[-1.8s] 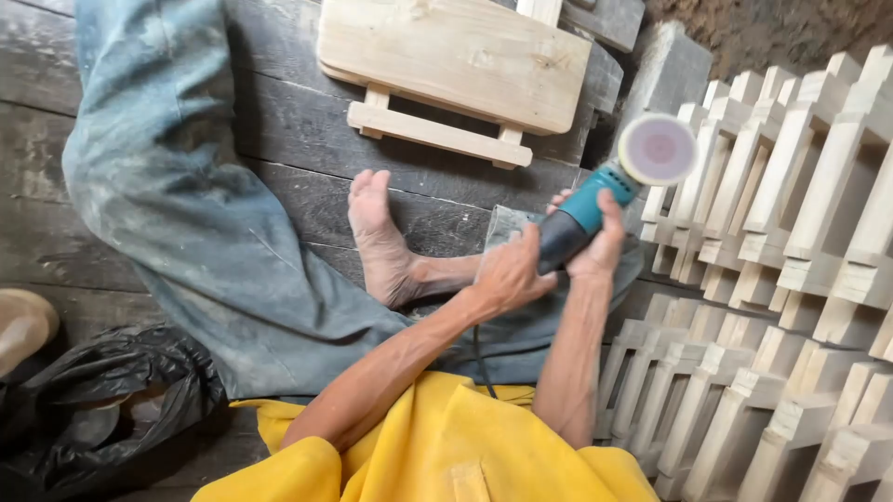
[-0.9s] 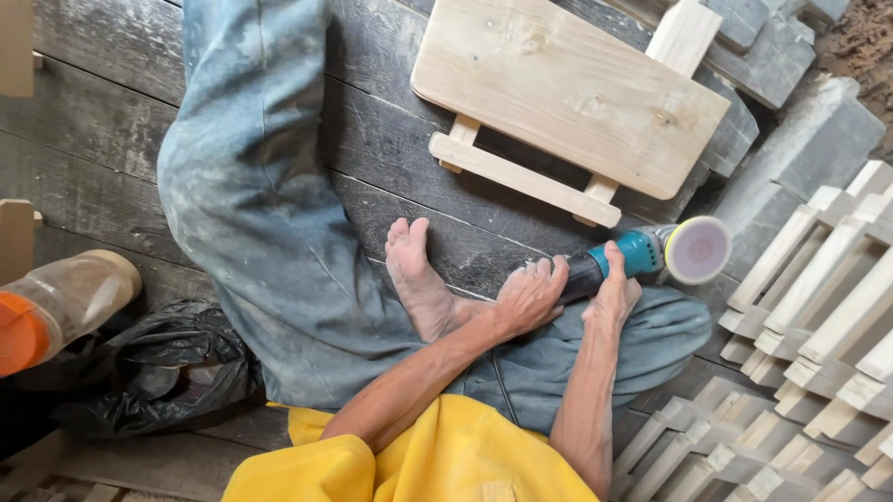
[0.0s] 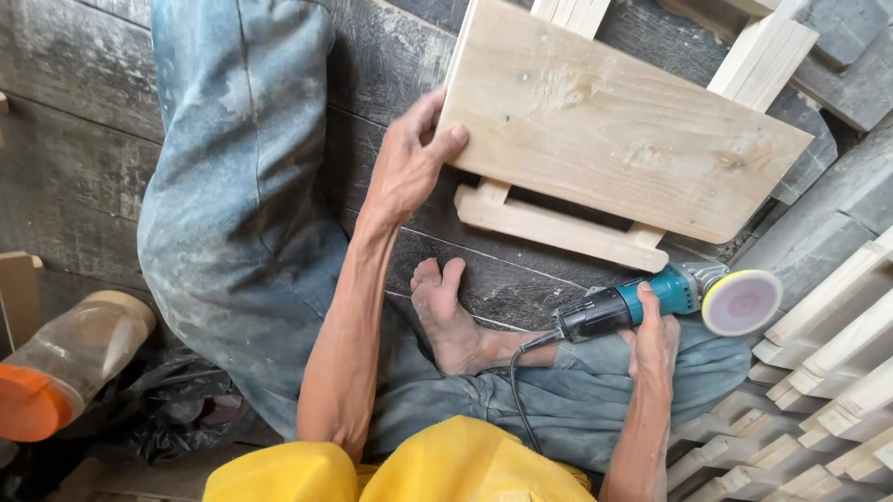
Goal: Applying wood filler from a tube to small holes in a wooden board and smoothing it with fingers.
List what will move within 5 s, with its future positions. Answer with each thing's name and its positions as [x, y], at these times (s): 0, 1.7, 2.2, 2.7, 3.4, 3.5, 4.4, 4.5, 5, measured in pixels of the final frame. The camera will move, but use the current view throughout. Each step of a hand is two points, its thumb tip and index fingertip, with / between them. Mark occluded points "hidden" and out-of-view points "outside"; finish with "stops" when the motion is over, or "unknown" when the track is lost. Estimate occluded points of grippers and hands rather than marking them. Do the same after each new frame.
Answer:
teal angle grinder with sanding disc: [663, 297] [666, 315] stops
wooden board with folding frame: [621, 123] [611, 147] stops
clear plastic jar of wood powder: [84, 351] [164, 378] [523, 366] [517, 338] [511, 345] stops
orange jar lid: [28, 403] [103, 425] [474, 322] [432, 277] stops
small white glue tube: hidden hidden hidden hidden hidden [450, 365] [374, 206] [370, 209] [415, 215]
left hand: [467, 129]/[469, 87] [192, 431]/[130, 467] [530, 380]/[495, 346] [533, 388]/[541, 378] [491, 420]/[504, 395] [434, 375]/[453, 346] [386, 204]/[369, 205] [382, 203]/[371, 207] [430, 216]/[423, 211]
right hand: [642, 284]/[633, 290] [402, 461]/[450, 405] [477, 356]/[549, 335] [498, 379]/[569, 349] [534, 456]/[556, 428] [528, 420]/[527, 411] [517, 387]/[520, 391] [516, 390]/[513, 381] [474, 189]/[480, 189]

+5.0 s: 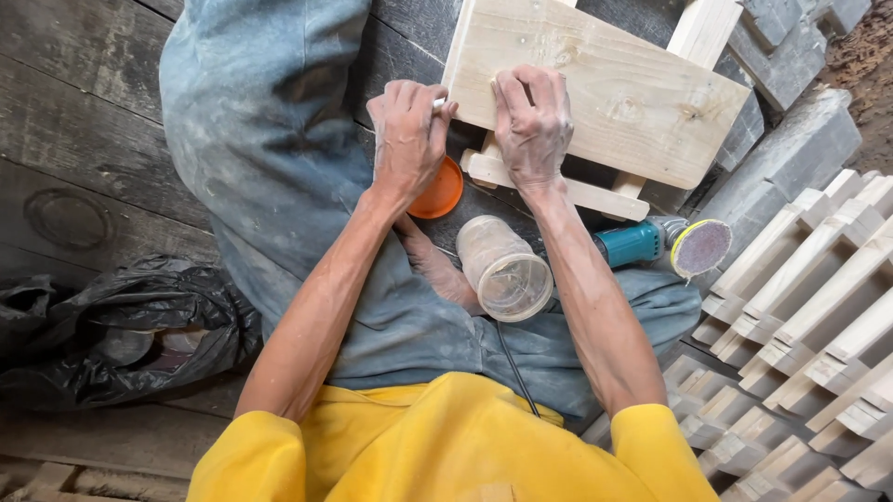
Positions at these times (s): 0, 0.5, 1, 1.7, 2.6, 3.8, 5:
right hand: [496, 83]/[502, 82] [464, 144]/[500, 76] [470, 143]/[507, 76] [464, 143]/[488, 72] [457, 136]/[478, 67] [478, 68]/outside [478, 53]/outside

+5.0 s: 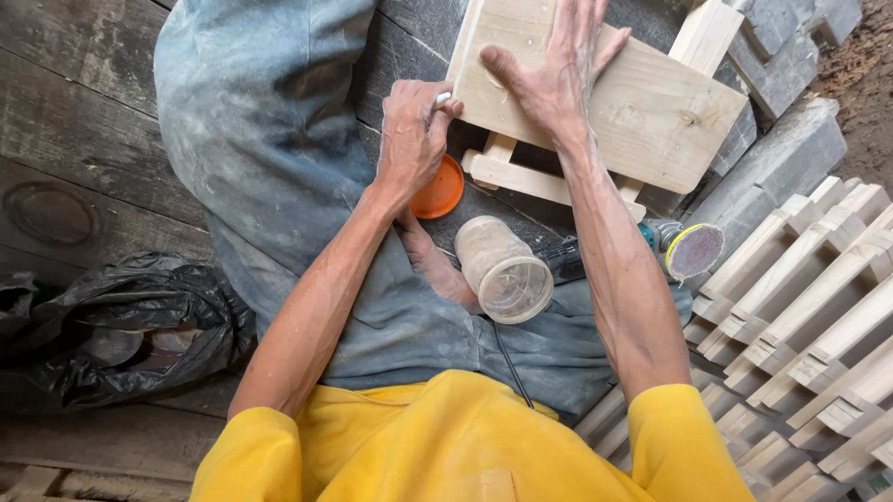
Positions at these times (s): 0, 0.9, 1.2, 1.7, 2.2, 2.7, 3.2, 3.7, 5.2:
small white glue tube: [441, 99] [440, 99] [440, 96] [382, 69] [390, 71] [408, 79] [475, 145] [513, 104] [493, 87]
left hand: [453, 104]/[458, 100] [452, 104]/[457, 102] [447, 101]/[445, 120] [408, 57]/[405, 39] [417, 61]/[413, 41] [434, 76]/[428, 48] [492, 141]/[512, 127] [449, 105]/[451, 86] [459, 110]/[457, 89]
right hand: [482, 57]/outside [494, 87]/outside [491, 104]/[533, 22] [436, 161]/[460, 73] [424, 149]/[477, 59] [569, 136]/[640, 98] [470, 161]/[471, 163] [518, 119]/[520, 89] [504, 98]/[504, 86]

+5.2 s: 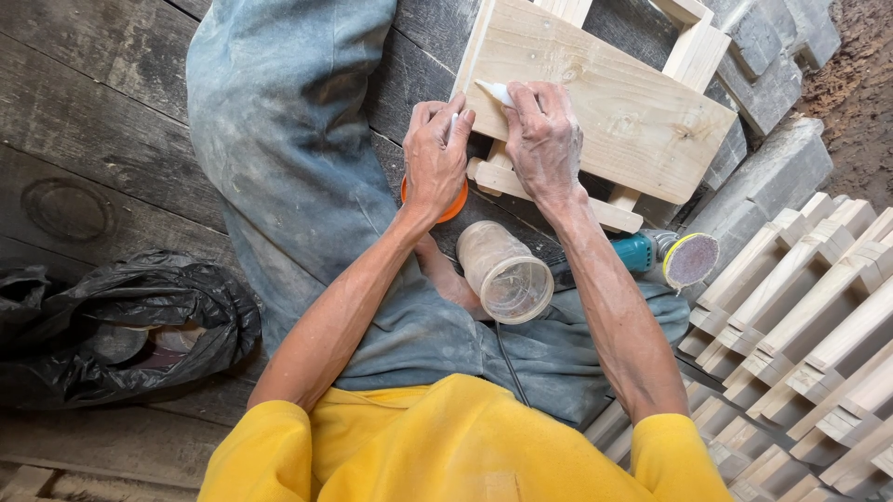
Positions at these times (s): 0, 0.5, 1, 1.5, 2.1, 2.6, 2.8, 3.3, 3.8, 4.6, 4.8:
small white glue tube: [500, 93] [498, 94] [501, 94] [499, 94] [522, 103] [534, 109] [539, 110] [556, 117] [600, 204] [622, 292] [632, 297]
left hand: [467, 113]/[465, 95] [467, 114]/[465, 94] [467, 112]/[465, 94] [467, 113]/[465, 93] [467, 112]/[464, 92] [467, 112]/[463, 92] [467, 112]/[463, 93] [467, 114]/[463, 93] [492, 181]/[503, 155] [652, 281]/[667, 263] [640, 277]/[656, 259]
right hand: [510, 104]/[510, 91] [511, 106]/[510, 95] [511, 107]/[512, 95] [509, 107]/[510, 93] [532, 116]/[534, 101] [542, 122]/[545, 108] [547, 125]/[549, 110] [558, 129]/[564, 115] [589, 209]/[608, 201] [607, 293]/[634, 284] [621, 297]/[640, 287]

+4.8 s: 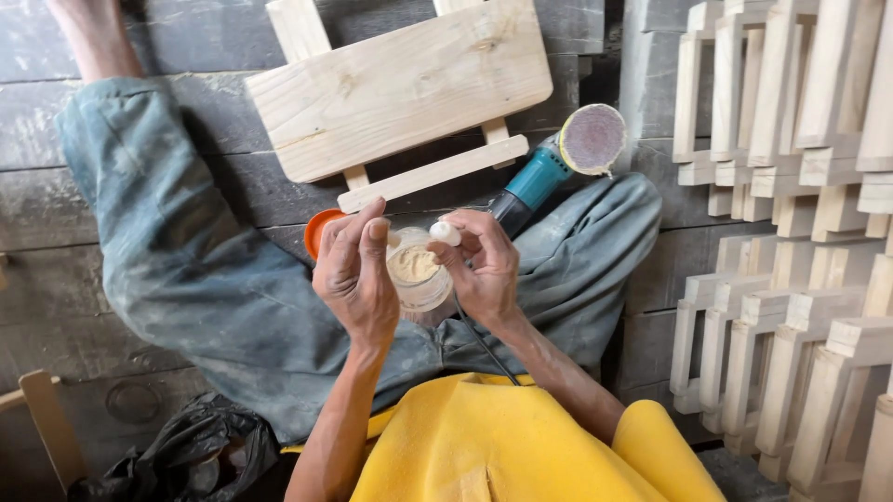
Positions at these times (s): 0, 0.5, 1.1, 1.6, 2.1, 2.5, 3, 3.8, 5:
wooden board with folding frame: [402, 86] [402, 86] [402, 86] [345, 99] [348, 94] stops
small white glue tube: [445, 233] [407, 229] [329, 187] [342, 80] [370, 64] stops
left hand: [388, 222]/[383, 200] [415, 239]/[413, 215] [343, 195]/[333, 172] [355, 93]/[336, 67] [378, 74]/[366, 51] stops
right hand: [432, 240]/[447, 220] [428, 232]/[418, 209] [438, 183]/[413, 167] [392, 290]/[398, 297] [417, 287]/[410, 290] [423, 287]/[424, 294] [452, 200]/[454, 211] [487, 78]/[500, 49] [487, 64]/[496, 52]

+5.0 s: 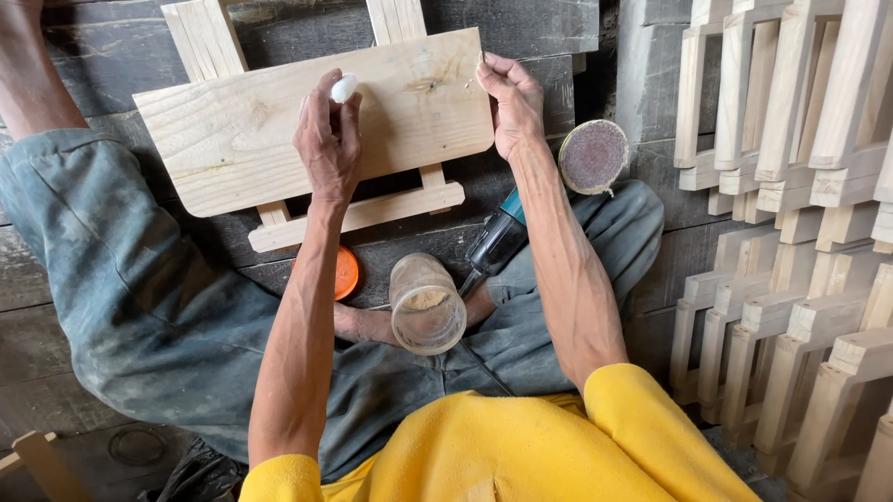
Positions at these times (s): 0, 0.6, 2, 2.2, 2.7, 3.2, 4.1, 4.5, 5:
small white glue tube: [343, 89] [342, 89] [343, 88] [342, 87] [342, 87] [426, 103] [513, 70] [518, 55] [511, 53]
left hand: [355, 94]/[338, 73] [355, 96]/[338, 74] [354, 95]/[338, 73] [356, 94]/[337, 72] [356, 95]/[337, 73] [436, 119]/[438, 97] [401, 103]/[398, 107] stops
right hand: [476, 69]/[485, 53] [478, 49]/[484, 63] [473, 40]/[482, 60] [485, 48]/[480, 59] [500, 64]/[489, 63] [435, 135]/[447, 91] [520, 87]/[522, 59] [527, 69]/[524, 46] [521, 65]/[518, 47]

